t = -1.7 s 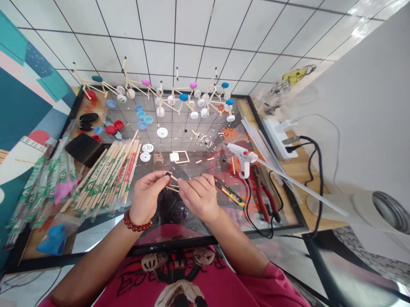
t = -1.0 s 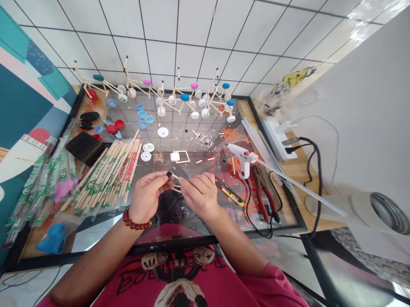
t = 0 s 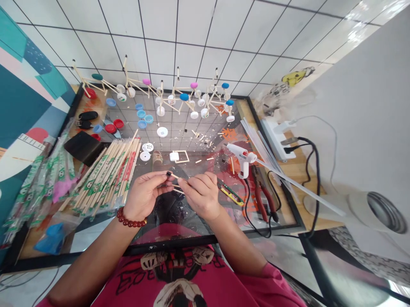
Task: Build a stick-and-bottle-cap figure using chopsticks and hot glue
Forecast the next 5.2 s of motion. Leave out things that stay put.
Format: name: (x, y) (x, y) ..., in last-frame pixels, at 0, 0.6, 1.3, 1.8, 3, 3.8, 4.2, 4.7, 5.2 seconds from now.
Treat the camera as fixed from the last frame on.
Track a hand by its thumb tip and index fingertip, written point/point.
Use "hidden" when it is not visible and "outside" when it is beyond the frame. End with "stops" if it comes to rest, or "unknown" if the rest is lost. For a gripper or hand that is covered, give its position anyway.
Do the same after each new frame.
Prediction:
short wooden stick with black tip: (175, 177) (176, 178) (175, 177) (177, 173) (180, 171) (175, 178) (173, 181) (171, 175) (167, 175)
left hand: (169, 175)/(169, 174) (170, 173)/(171, 173) (169, 179)/(171, 173) (179, 179)/(175, 172) (175, 178)/(171, 181) (182, 181)/(177, 178) (179, 181)/(177, 181) (178, 177)/(172, 178) (176, 175)/(169, 181)
right hand: (183, 182)/(176, 183) (182, 183)/(174, 186) (181, 180)/(177, 181) (182, 180)/(179, 180) (185, 178)/(182, 178) (184, 178)/(179, 176) (179, 185)/(178, 176) (177, 181)/(178, 179) (175, 184)/(173, 183)

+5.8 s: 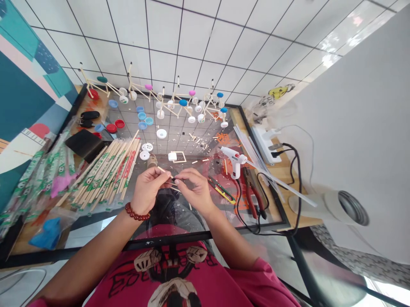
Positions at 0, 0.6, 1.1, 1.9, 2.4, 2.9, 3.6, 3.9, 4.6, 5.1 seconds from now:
short wooden stick with black tip: (167, 173) (174, 177) (165, 170) (168, 171) (168, 171) (162, 167) (155, 163) (156, 162) stops
white hot glue gun: (234, 158) (234, 158) (234, 158) (234, 158) (234, 158) (233, 157) (209, 171) (195, 182) stops
left hand: (176, 171)/(167, 178) (178, 179)/(174, 185) (172, 171)/(169, 174) (176, 172)/(170, 176) (176, 171)/(170, 176) (170, 166)/(165, 173) (160, 161)/(158, 166) (163, 159)/(160, 166) (165, 162)/(163, 168) (165, 163)/(162, 167)
right hand: (177, 179)/(175, 180) (175, 181)/(178, 189) (189, 169)/(194, 184) (173, 182)/(172, 180) (178, 174)/(176, 176) (234, 173)/(241, 169) (204, 180)/(202, 175) (194, 191)/(190, 188) stops

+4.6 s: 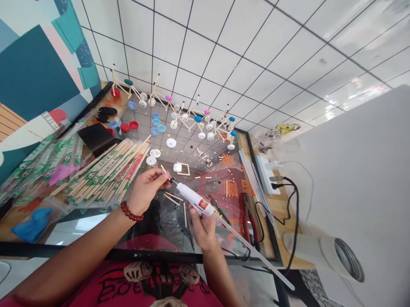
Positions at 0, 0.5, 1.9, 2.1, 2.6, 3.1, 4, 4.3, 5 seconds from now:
white hot glue gun: (195, 200) (196, 200) (196, 200) (196, 200) (198, 199) (197, 200) (215, 195) (239, 176) (230, 174)
right hand: (192, 209)/(187, 201) (192, 209)/(189, 202) (192, 208)/(189, 202) (192, 208)/(189, 202) (193, 208)/(190, 201) (193, 209)/(190, 201) (205, 201)/(205, 194) (230, 180)/(228, 177) (224, 179)/(226, 173)

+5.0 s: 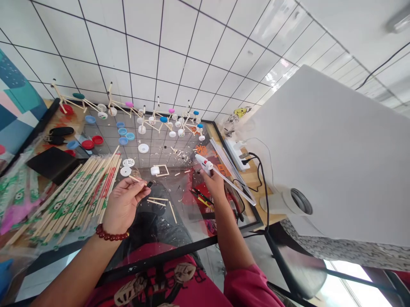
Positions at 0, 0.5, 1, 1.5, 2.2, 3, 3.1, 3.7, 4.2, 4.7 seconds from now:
short wooden stick with black tip: (140, 181) (140, 181) (145, 185) (152, 189) stops
left hand: (147, 183)/(139, 184) (146, 181)/(138, 184) (151, 183)/(142, 187) (159, 187)/(152, 190) (163, 188)/(155, 192) (162, 191)/(155, 191) (163, 191)/(155, 191) (164, 192)/(156, 194) stops
right hand: (201, 170)/(203, 164) (199, 171)/(199, 167) (206, 189)/(208, 189) (167, 194)/(159, 194) (166, 195)/(159, 194) (162, 198)/(160, 198) (162, 198)/(160, 197) (162, 200)/(158, 200) (164, 202)/(154, 201) (162, 202)/(152, 202)

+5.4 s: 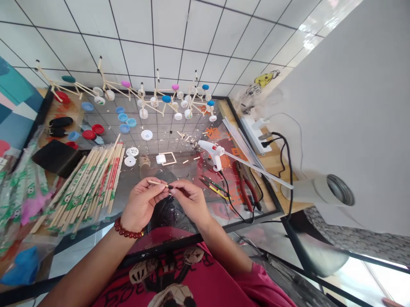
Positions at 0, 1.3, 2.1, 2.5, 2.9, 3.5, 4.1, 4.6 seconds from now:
short wooden stick with black tip: (160, 184) (167, 184) (166, 190) (167, 190) (165, 192) (167, 190) (166, 191) (168, 189)
left hand: (167, 185)/(158, 183) (167, 185)/(165, 183) (166, 182)/(162, 184) (160, 179)/(162, 181) (163, 183)/(163, 186) (165, 183)/(164, 184) (166, 185)/(163, 187) (159, 182)/(159, 181)
right hand: (169, 189)/(167, 189) (165, 194)/(164, 201) (162, 199)/(168, 205) (163, 198)/(167, 206) (161, 200)/(168, 207) (163, 199)/(169, 206) (163, 197)/(170, 206) (165, 195)/(165, 204)

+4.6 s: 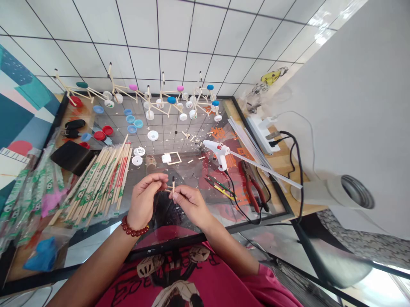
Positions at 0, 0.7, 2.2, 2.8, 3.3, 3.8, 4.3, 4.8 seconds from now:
left hand: (165, 181)/(165, 180) (167, 178)/(166, 176) (167, 182)/(170, 179) (161, 179)/(156, 183) (163, 175)/(154, 178) (172, 180)/(172, 180) (168, 177)/(171, 177) (166, 177)/(175, 181)
right hand: (170, 193)/(170, 201) (170, 193)/(174, 202) (171, 194)/(176, 201) (171, 194)/(179, 202) (173, 192)/(179, 201) (171, 196)/(178, 205) stops

